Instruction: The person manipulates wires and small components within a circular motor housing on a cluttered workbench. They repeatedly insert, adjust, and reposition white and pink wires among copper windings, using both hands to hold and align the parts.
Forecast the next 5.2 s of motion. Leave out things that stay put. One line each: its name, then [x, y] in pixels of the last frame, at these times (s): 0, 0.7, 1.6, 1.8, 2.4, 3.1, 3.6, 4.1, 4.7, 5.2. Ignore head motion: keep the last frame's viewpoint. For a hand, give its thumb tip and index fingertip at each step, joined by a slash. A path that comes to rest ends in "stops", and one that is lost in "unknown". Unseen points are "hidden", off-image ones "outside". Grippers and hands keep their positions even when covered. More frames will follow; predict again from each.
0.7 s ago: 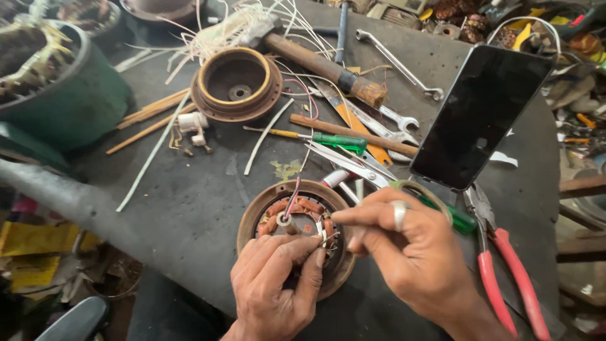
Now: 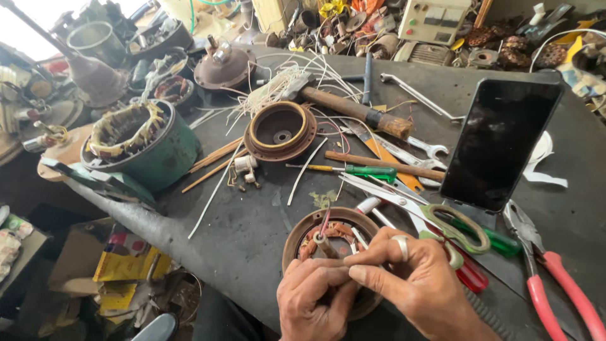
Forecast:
short white insulating sleeve: [361, 239] [360, 244] [388, 228] [388, 228] [385, 230] [385, 228] [385, 225] [390, 231] [398, 230] [393, 232]
right hand: [359, 274]/[352, 269] [361, 270]/[360, 269] [384, 233]/[378, 233] [386, 233]/[380, 231] [383, 236]/[377, 233] [379, 238]/[378, 233] [377, 240]/[378, 234] [375, 242]/[380, 240] [382, 233]/[386, 240] [378, 237]/[384, 245]

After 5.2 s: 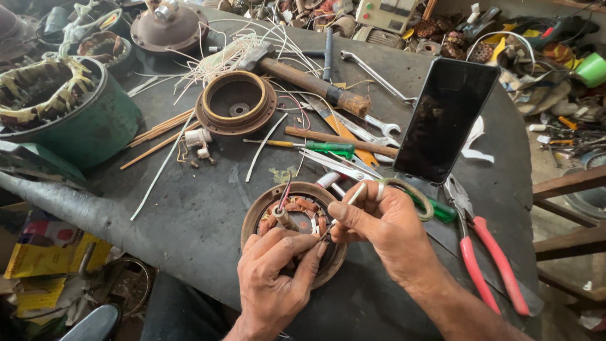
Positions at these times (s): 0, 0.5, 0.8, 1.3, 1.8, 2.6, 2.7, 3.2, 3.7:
short white insulating sleeve: [350, 201] [350, 203] [351, 203] [351, 202] [347, 206] [349, 216] [348, 214] [346, 227] [337, 235]
left hand: [320, 246]/[317, 242] [320, 247]/[317, 244] [322, 248]/[317, 245] [322, 247]/[319, 243] [321, 247]/[318, 242] [320, 247]/[309, 228] [312, 250]/[302, 230] [311, 248]/[308, 231] [301, 246]/[306, 230]
right hand: [336, 206]/[341, 214] [335, 211]/[341, 216] [335, 210]/[342, 217] [334, 211]/[343, 216] [332, 218]/[336, 219] [335, 231]/[330, 220] [337, 228]/[334, 217] [332, 239]/[328, 226] [323, 243]/[320, 231]

